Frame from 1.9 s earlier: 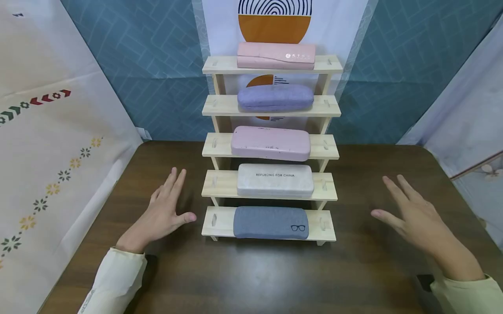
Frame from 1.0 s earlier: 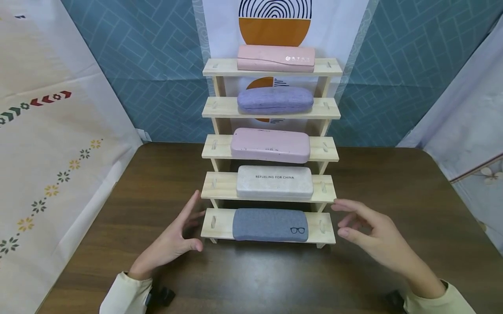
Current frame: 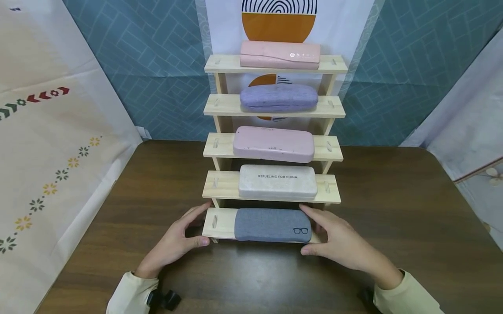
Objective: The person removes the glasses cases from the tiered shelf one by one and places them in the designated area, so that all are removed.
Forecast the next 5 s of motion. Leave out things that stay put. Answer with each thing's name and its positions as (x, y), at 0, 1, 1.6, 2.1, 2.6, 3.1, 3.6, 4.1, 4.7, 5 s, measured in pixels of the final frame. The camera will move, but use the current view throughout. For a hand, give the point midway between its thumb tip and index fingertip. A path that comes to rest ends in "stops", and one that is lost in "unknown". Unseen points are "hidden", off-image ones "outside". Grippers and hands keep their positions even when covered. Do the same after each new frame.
blue-gray glasses case: (273, 225) (297, 232) (327, 235) (354, 235) (374, 233) (393, 235) (398, 238) (396, 242) stops
right hand: (298, 227) (321, 232) (352, 233) (378, 237) (398, 235) (418, 234) (421, 237) (415, 241) (417, 239) (421, 223)

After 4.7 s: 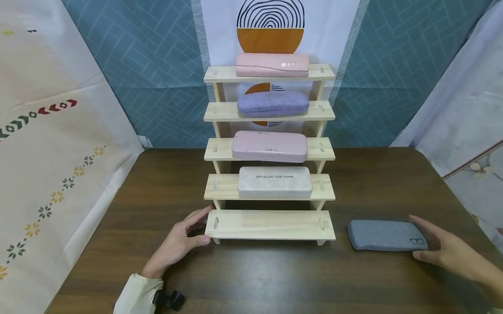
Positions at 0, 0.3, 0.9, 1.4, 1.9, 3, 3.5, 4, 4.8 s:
white glasses case with lettering: (275, 181) (275, 181) (275, 181) (275, 181) (298, 188) (369, 193) (393, 197) (389, 203) (384, 207)
right hand: (410, 233) (411, 216) (319, 183) (297, 180) (320, 185) (394, 193) (420, 198) (412, 200) (406, 203)

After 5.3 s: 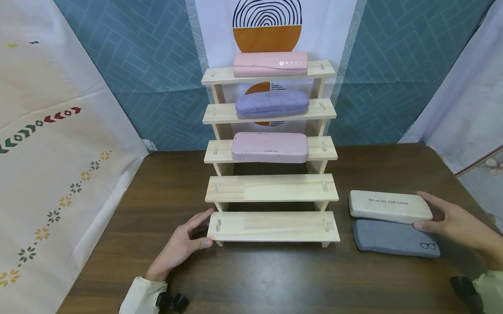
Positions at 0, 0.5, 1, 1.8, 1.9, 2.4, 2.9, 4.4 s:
lilac-pink rounded glasses case: (270, 147) (270, 147) (270, 147) (270, 147) (270, 147) (270, 147) (270, 148) (302, 144)
right hand: (413, 206) (405, 205) (403, 203) (402, 189) (397, 180) (332, 147) (292, 141) (324, 144)

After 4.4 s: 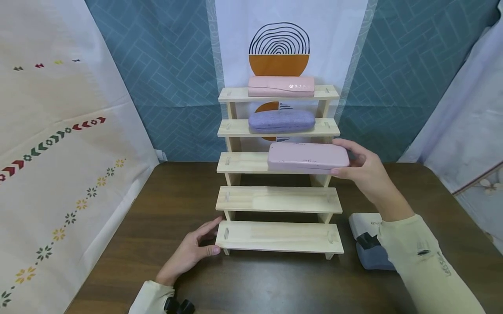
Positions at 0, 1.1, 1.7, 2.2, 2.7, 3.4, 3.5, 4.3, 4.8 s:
lilac-pink rounded glasses case: (308, 157) (368, 165) (383, 168) (397, 177) (400, 187) (389, 196) (389, 196) (387, 197) (378, 201)
right hand: (329, 156) (389, 165) (403, 170) (416, 178) (413, 188) (400, 195) (398, 195) (393, 200) (394, 200)

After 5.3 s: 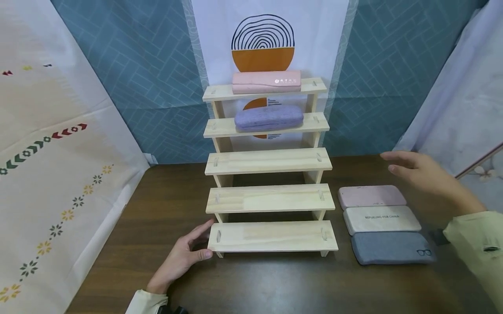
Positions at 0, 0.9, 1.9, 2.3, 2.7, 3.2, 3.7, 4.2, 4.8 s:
purple glasses case: (270, 118) (270, 118) (269, 118) (282, 115) (297, 113) (313, 113) (330, 112) (345, 113) (357, 120)
right hand: (383, 162) (327, 109) (283, 119) (295, 110) (311, 105) (330, 107) (348, 109) (364, 112) (376, 119)

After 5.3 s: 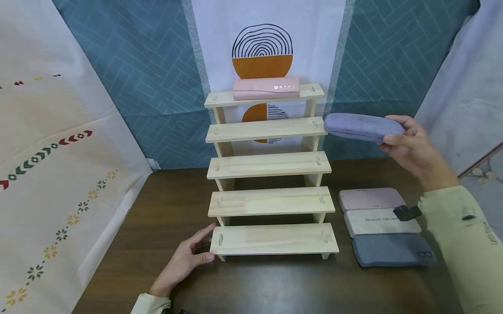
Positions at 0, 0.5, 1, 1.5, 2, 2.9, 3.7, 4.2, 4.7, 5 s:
purple glasses case: (365, 127) (375, 135) (374, 148) (371, 159) (367, 170) (361, 179) stops
right hand: (383, 129) (394, 136) (391, 148) (387, 159) (381, 167) (378, 176) (372, 175) (374, 176) (373, 172) (367, 146)

